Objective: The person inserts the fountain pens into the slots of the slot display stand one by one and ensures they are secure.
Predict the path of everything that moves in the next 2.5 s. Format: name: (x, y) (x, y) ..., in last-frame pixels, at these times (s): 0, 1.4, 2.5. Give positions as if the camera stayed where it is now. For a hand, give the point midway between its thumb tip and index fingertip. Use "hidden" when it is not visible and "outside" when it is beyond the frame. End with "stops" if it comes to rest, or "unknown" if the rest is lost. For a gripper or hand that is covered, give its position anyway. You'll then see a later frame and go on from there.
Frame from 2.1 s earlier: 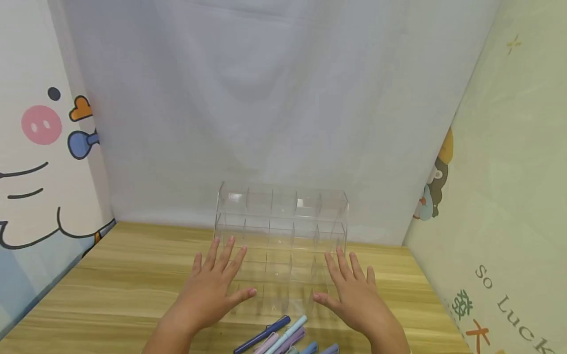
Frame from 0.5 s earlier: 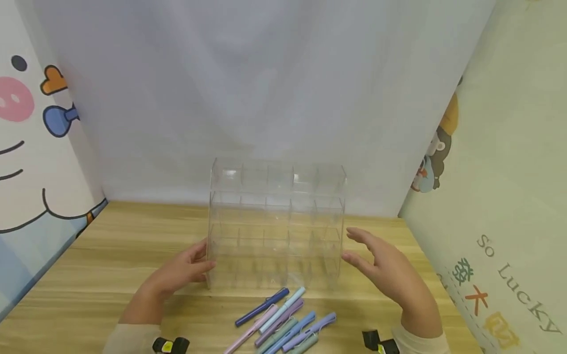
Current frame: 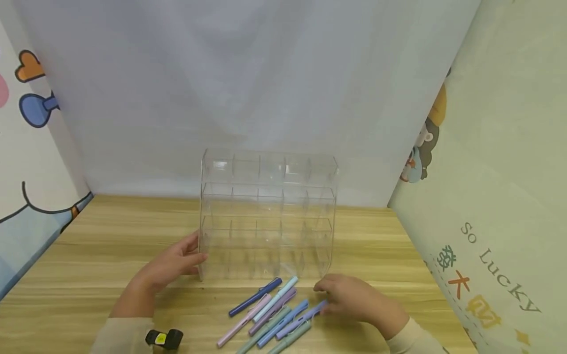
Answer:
periwinkle fountain pen: (302, 319) (307, 246) (280, 138)
right hand: (312, 294) (317, 222) (303, 117)

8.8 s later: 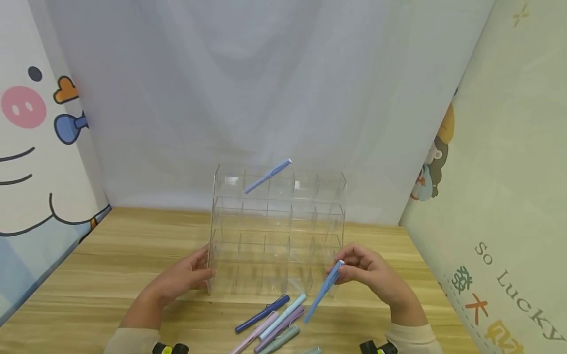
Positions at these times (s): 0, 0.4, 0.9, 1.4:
sky blue fountain pen: (324, 291) (337, 259) (347, 237) (349, 212)
right hand: (332, 261) (351, 234) (367, 221) (370, 201)

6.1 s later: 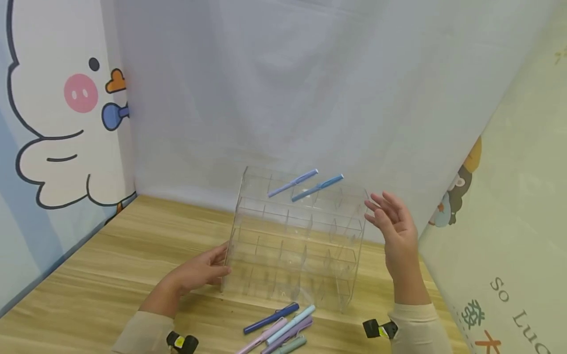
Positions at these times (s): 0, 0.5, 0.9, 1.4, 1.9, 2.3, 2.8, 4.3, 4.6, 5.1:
sage green fountain pen: hidden hidden hidden (312, 353) (312, 353) (312, 353) (301, 349) (326, 277) (346, 258) (367, 212)
right hand: (371, 200) (385, 229) (381, 244) (345, 269) (309, 311) (305, 338) (305, 351) (323, 286) (340, 258) (366, 204)

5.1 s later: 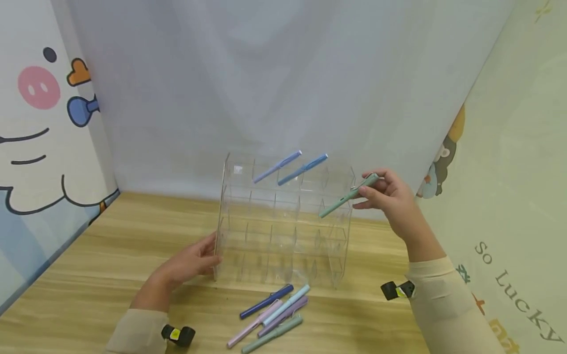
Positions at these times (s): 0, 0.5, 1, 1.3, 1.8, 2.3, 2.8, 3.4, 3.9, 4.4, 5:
sage green fountain pen: (349, 196) (357, 169) (354, 151) (346, 157) (337, 164) (332, 168) (330, 171) stops
right hand: (353, 185) (360, 156) (356, 140) (348, 142) (341, 146) (336, 150) (334, 153) (336, 155) (338, 156) (360, 161) (370, 196)

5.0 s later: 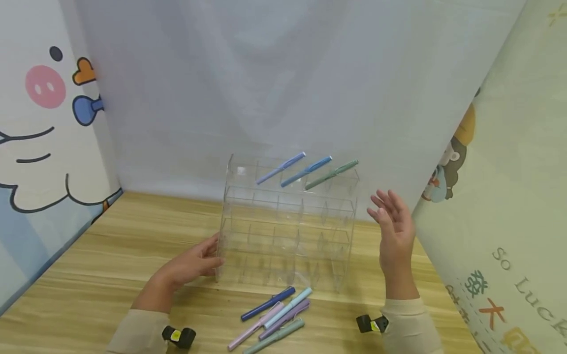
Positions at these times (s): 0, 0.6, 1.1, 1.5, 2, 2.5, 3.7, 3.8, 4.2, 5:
pale green fountain pen: (275, 337) (275, 337) (275, 337) (275, 337) (275, 337) (275, 337) (272, 338) (271, 337) (274, 312) (296, 233)
right hand: (376, 198) (360, 218) (337, 230) (305, 260) (287, 287) (286, 316) (290, 321) (290, 319) (291, 302) (306, 221)

